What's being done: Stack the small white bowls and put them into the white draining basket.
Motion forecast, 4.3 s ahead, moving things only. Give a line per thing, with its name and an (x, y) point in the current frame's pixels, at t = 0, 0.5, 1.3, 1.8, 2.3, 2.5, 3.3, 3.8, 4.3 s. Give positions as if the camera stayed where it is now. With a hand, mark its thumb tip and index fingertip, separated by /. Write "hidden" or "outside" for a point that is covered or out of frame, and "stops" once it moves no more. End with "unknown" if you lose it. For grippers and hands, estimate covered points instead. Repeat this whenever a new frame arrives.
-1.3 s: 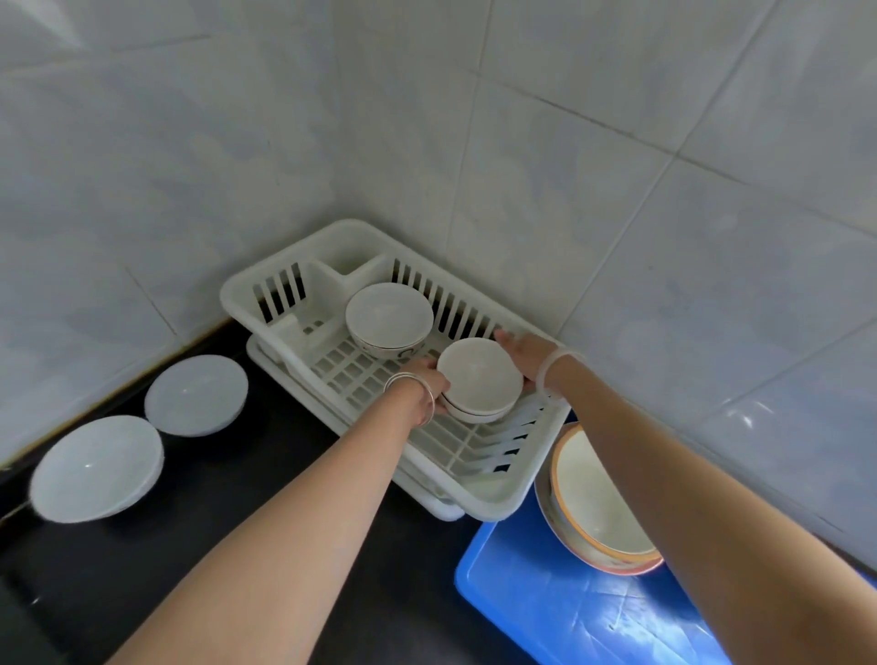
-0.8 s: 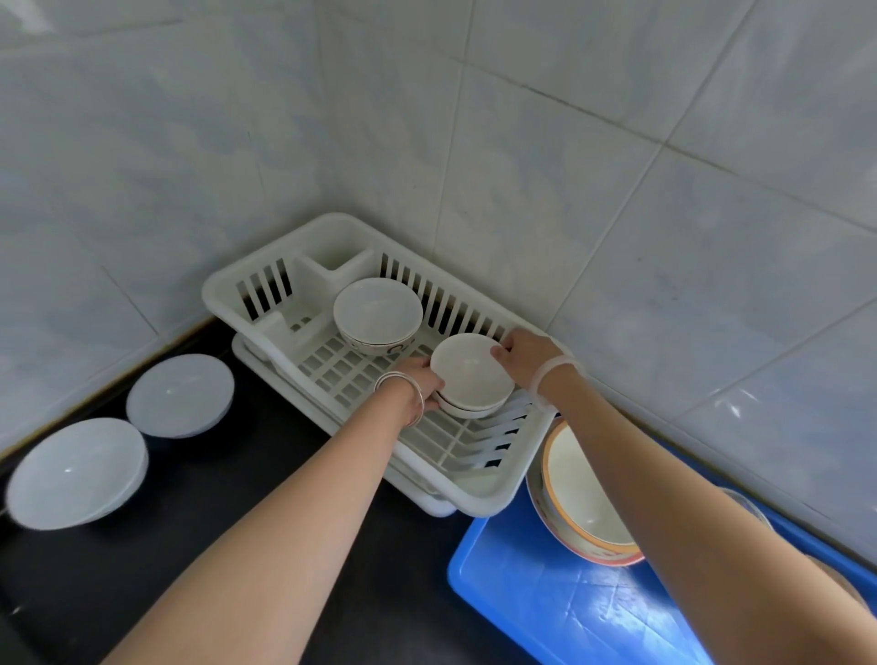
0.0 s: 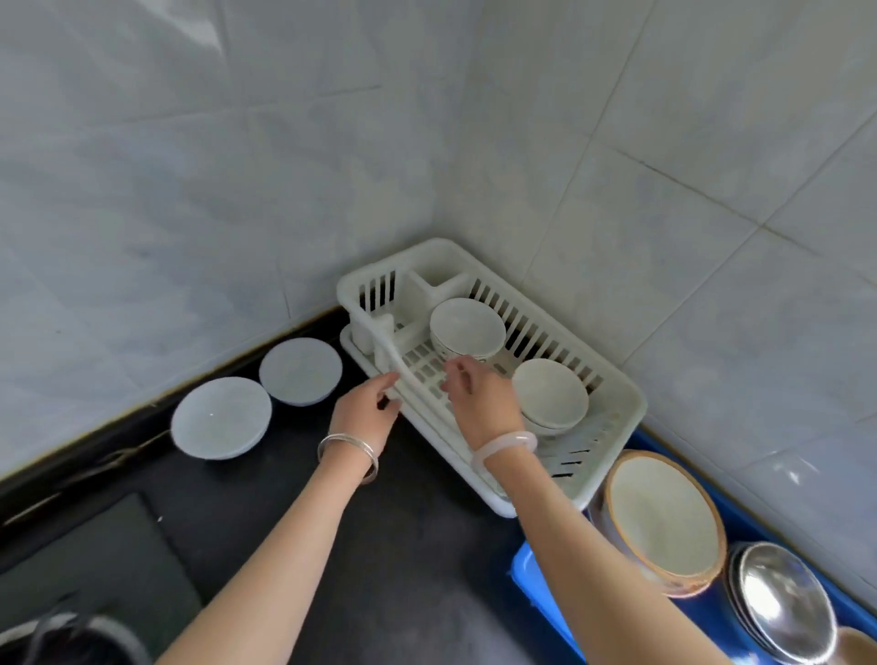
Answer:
small white bowl: (300, 372) (300, 372) (254, 370) (226, 411) (237, 412) (261, 386) (476, 356) (475, 388) (473, 388)
small white bowl: (221, 418) (224, 416) (222, 422) (226, 428) (233, 424) (256, 397) (473, 366) (474, 396) (472, 396)
left hand: (396, 397)/(396, 368) (207, 445)/(175, 410) (168, 426)/(168, 416) (168, 423)/(170, 415) (181, 426)/(181, 410) (203, 396)/(207, 377) (434, 340)/(447, 334) (441, 371)/(453, 375) (453, 364)/(451, 367)
right hand: (450, 363)/(443, 371) (325, 384)/(343, 381) (290, 375)/(282, 372) (257, 399)/(257, 404) (263, 410)/(270, 392) (292, 388)/(296, 370) (497, 380)/(502, 371) (492, 415)/(494, 409) (496, 405)/(497, 407)

